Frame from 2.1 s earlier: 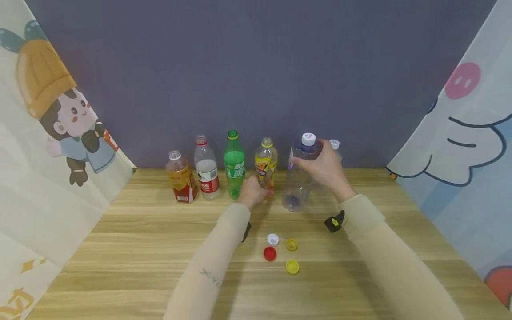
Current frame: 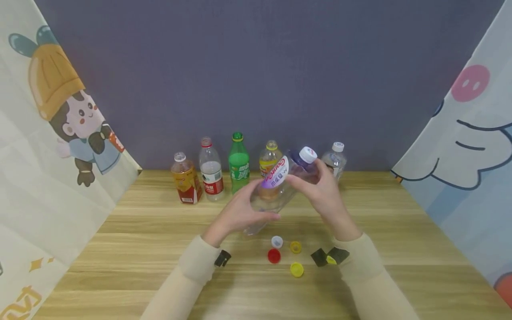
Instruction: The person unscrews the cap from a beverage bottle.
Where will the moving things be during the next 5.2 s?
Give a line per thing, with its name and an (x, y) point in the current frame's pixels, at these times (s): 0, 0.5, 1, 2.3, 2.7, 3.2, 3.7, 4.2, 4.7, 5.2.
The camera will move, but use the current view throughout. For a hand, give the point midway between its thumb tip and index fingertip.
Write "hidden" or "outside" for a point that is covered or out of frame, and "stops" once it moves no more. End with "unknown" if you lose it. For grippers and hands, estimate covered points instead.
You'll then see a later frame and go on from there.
clear Ganten water bottle: (278, 189) (271, 191) (277, 187) (275, 193) (270, 191) (270, 192) (268, 192) stops
white cap of the Ganten bottle: (308, 155) (307, 161) (311, 166) (310, 176) (306, 180) (307, 183) (304, 181) (305, 185) (301, 181) (301, 179)
left hand: (275, 197) (271, 200) (268, 198) (264, 202) (258, 198) (257, 198) (255, 199) (254, 197) stops
right hand: (296, 170) (296, 175) (315, 168) (313, 181) (310, 182) (308, 182) (306, 182) (308, 187) (302, 185) (303, 179)

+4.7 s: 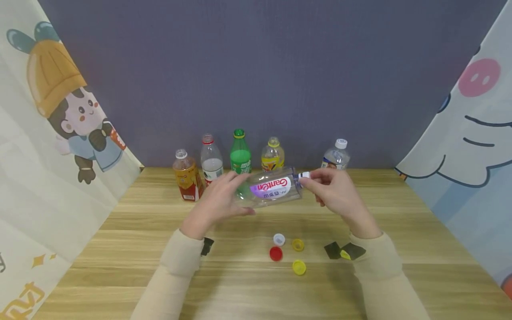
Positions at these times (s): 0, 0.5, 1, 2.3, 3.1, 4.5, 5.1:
clear Ganten water bottle: (267, 188) (267, 187) (267, 188) (267, 188) (264, 186) (231, 172) (212, 184)
white cap of the Ganten bottle: (304, 179) (304, 177) (305, 180) (304, 179) (309, 174) (304, 210) (310, 229)
left hand: (254, 195) (253, 194) (255, 195) (253, 196) (251, 194) (228, 182) (213, 189)
right hand: (305, 182) (306, 177) (312, 181) (306, 175) (309, 175) (308, 214) (313, 235)

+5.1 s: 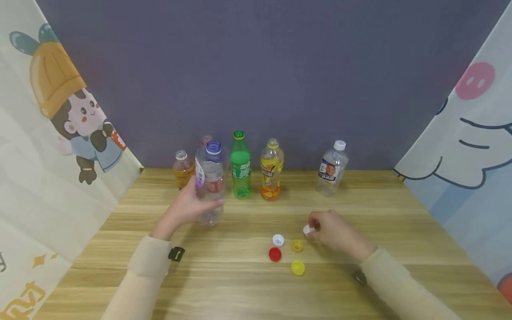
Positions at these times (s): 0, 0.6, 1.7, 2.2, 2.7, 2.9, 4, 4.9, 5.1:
clear bottle with blue and white label: (332, 169) (332, 169) (332, 169) (332, 169) (333, 169) (333, 169) (331, 172) (324, 178) (322, 179)
white cap of the blue-and-white-label bottle: (340, 145) (340, 145) (340, 145) (340, 145) (340, 145) (340, 145) (339, 147) (330, 154) (329, 154)
left hand: (213, 190) (207, 189) (204, 191) (204, 189) (204, 188) (203, 189) (204, 192) (200, 215) (210, 223)
right hand: (312, 236) (313, 241) (328, 207) (341, 171) (345, 155) (345, 153) (340, 164) (330, 171) (329, 171)

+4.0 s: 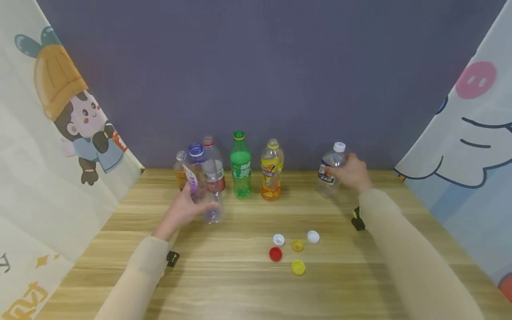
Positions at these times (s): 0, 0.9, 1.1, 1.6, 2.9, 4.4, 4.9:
clear bottle with blue and white label: (331, 172) (324, 178) (322, 179) (314, 182) (287, 183) (281, 189) (279, 190)
white cap of the blue-and-white-label bottle: (339, 147) (330, 154) (329, 153) (323, 154) (311, 153) (303, 162) (305, 167)
left hand: (204, 192) (201, 216) (211, 223) (235, 209) (266, 188) (283, 200) (281, 201)
right hand: (340, 164) (330, 171) (329, 171) (322, 174) (297, 175) (286, 188) (288, 190)

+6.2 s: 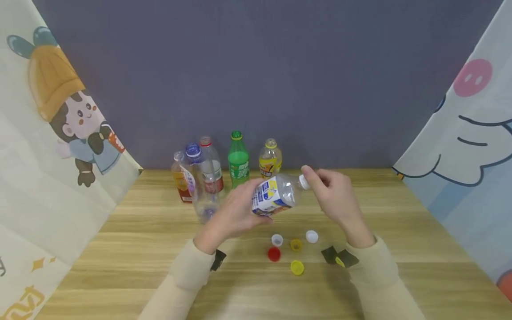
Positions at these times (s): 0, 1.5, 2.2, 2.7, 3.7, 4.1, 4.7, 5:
right hand: (315, 183) (311, 187) (307, 190) (314, 186) (311, 187) (305, 189) (301, 189) (299, 186)

